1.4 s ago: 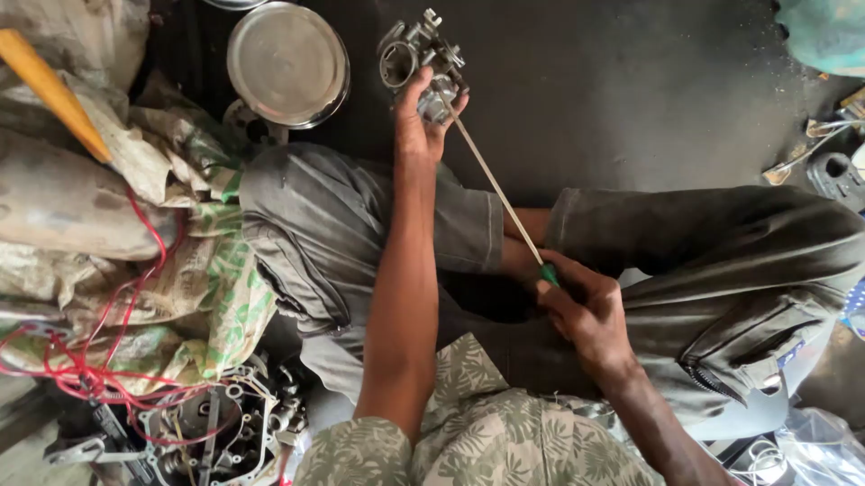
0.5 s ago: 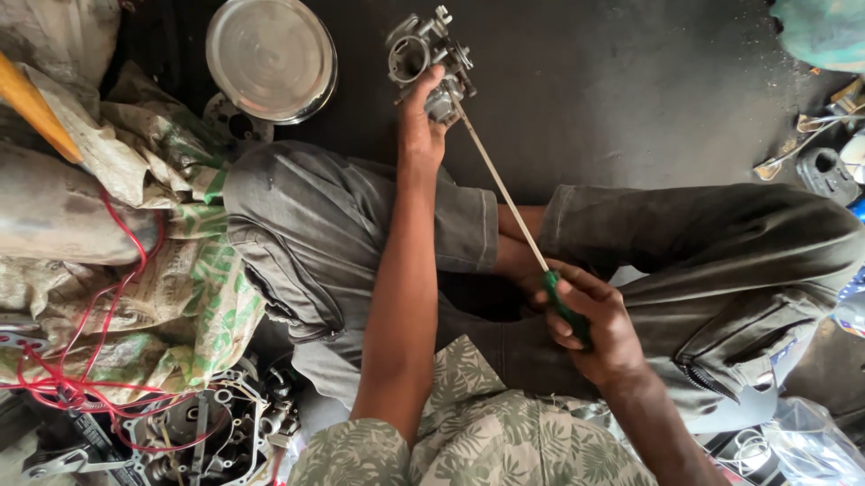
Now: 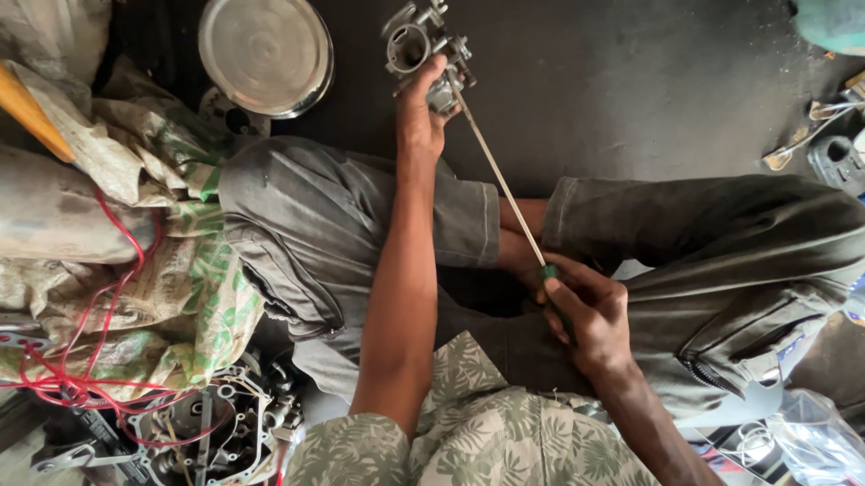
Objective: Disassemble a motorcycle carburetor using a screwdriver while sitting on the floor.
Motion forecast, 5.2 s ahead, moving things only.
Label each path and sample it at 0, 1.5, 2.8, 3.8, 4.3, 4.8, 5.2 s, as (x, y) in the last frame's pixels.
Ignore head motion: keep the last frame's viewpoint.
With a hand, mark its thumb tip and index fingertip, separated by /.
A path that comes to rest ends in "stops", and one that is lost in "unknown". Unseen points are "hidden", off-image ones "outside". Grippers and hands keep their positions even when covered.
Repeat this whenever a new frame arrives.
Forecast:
metal motorcycle carburetor: (428, 53) (459, 70) (466, 76) (462, 81) stops
long green-handled screwdriver: (512, 205) (526, 243) (522, 249) (528, 253) (533, 246) stops
left hand: (437, 61)/(439, 52) (426, 59)/(442, 54) (440, 58)/(457, 60) (443, 61)/(452, 62) stops
right hand: (549, 285)/(542, 259) (520, 209)/(507, 212) (522, 233)/(499, 235) (536, 280)/(520, 233) (571, 267)/(533, 244) (566, 319)/(531, 268) (563, 297)/(535, 268)

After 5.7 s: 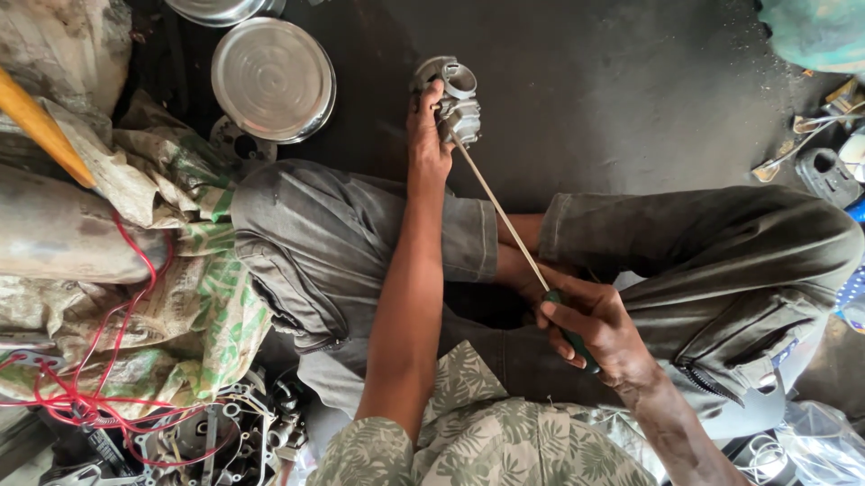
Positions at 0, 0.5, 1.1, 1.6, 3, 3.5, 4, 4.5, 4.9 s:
metal motorcycle carburetor: (453, 99) (452, 100) (458, 102) (463, 104) (469, 113) (472, 113) stops
long green-handled screwdriver: (526, 254) (527, 253) (525, 255) (524, 252) (520, 277) (533, 277) (540, 266) stops
left hand: (435, 84)/(434, 79) (443, 86)/(428, 78) (451, 87)/(432, 82) (454, 87)/(431, 83) (454, 88)/(458, 88) (461, 92)/(450, 94) stops
right hand: (547, 303)/(531, 269) (539, 272)/(527, 281) (520, 238)/(508, 239) (512, 244)/(523, 252) (524, 325)/(509, 274) (540, 329)/(530, 265) (547, 316)/(535, 257) stops

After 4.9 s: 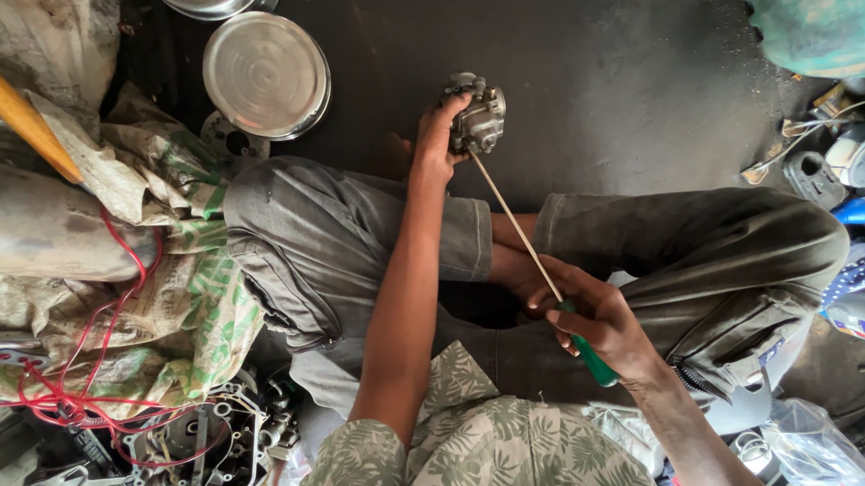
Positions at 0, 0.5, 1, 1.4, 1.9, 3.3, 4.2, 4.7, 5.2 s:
metal motorcycle carburetor: (474, 113) (475, 114) (473, 114) (466, 110) (454, 99) (401, 70) (411, 70) (401, 67) (403, 68)
long green-handled screwdriver: (541, 266) (542, 266) (540, 262) (533, 260) (524, 259) (544, 139) (546, 149) stops
left hand: (463, 97)/(452, 95) (463, 98)/(450, 97) (459, 95)/(457, 94) (459, 95)/(438, 86) (440, 86)/(426, 76) (394, 57)/(355, 62) (409, 56)/(366, 60) (381, 56)/(383, 55) (384, 58)/(379, 51)
right hand: (551, 315)/(538, 262) (552, 316)/(540, 263) (587, 304)/(544, 277) (563, 314)/(547, 279) (542, 317)/(532, 274) (530, 141)/(548, 142) (521, 144)/(534, 143) (518, 142)/(529, 145) (514, 146)/(524, 148)

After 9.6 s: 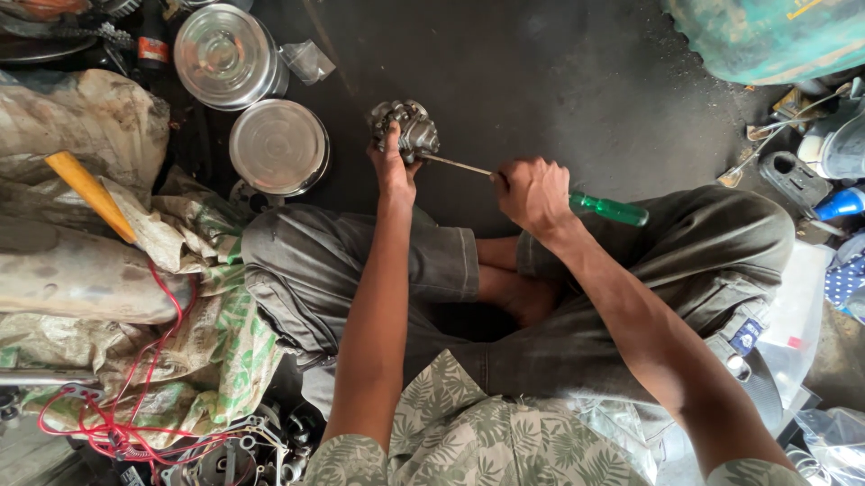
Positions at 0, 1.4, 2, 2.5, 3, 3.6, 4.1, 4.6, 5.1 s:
long green-handled screwdriver: (532, 185) (533, 190) (533, 188) (528, 191) (532, 189) (550, 181) stops
right hand: (495, 176)/(503, 180) (495, 181)/(505, 184) (503, 180)/(506, 184) (500, 181)/(509, 190) (497, 180)/(508, 187) (525, 173)/(523, 170) stops

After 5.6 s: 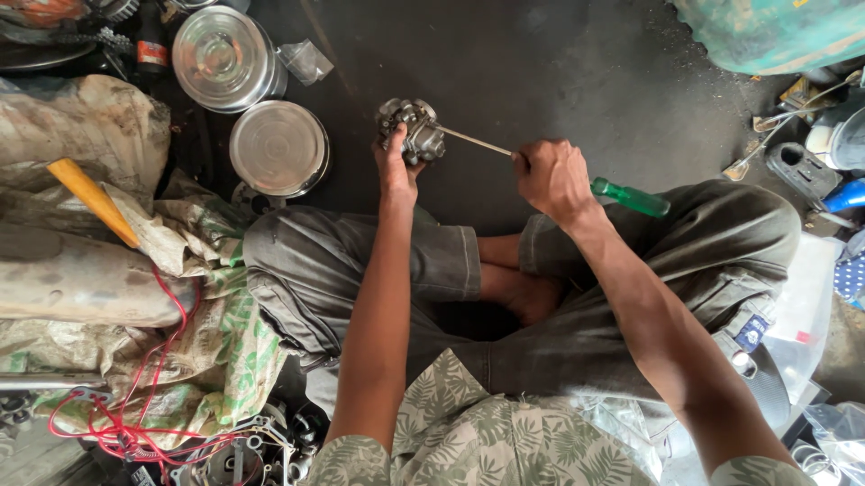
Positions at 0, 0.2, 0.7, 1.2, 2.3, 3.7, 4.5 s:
metal motorcycle carburetor: (414, 131) (413, 133) (412, 133) (412, 132) (412, 132) (445, 138) (453, 145)
long green-handled screwdriver: (551, 167) (551, 172) (551, 173) (552, 171) (549, 174) (503, 170) (497, 183)
left hand: (401, 129)/(380, 129) (401, 129)/(383, 127) (400, 128)/(383, 126) (399, 129)/(382, 128) (400, 130)/(383, 128) (422, 152)/(450, 137) (435, 152)/(443, 146)
right hand: (516, 156)/(522, 161) (515, 158)/(520, 159) (512, 157)/(521, 164) (512, 158)/(523, 165) (509, 160)/(514, 163) (488, 154)/(476, 152) (483, 168)/(472, 162)

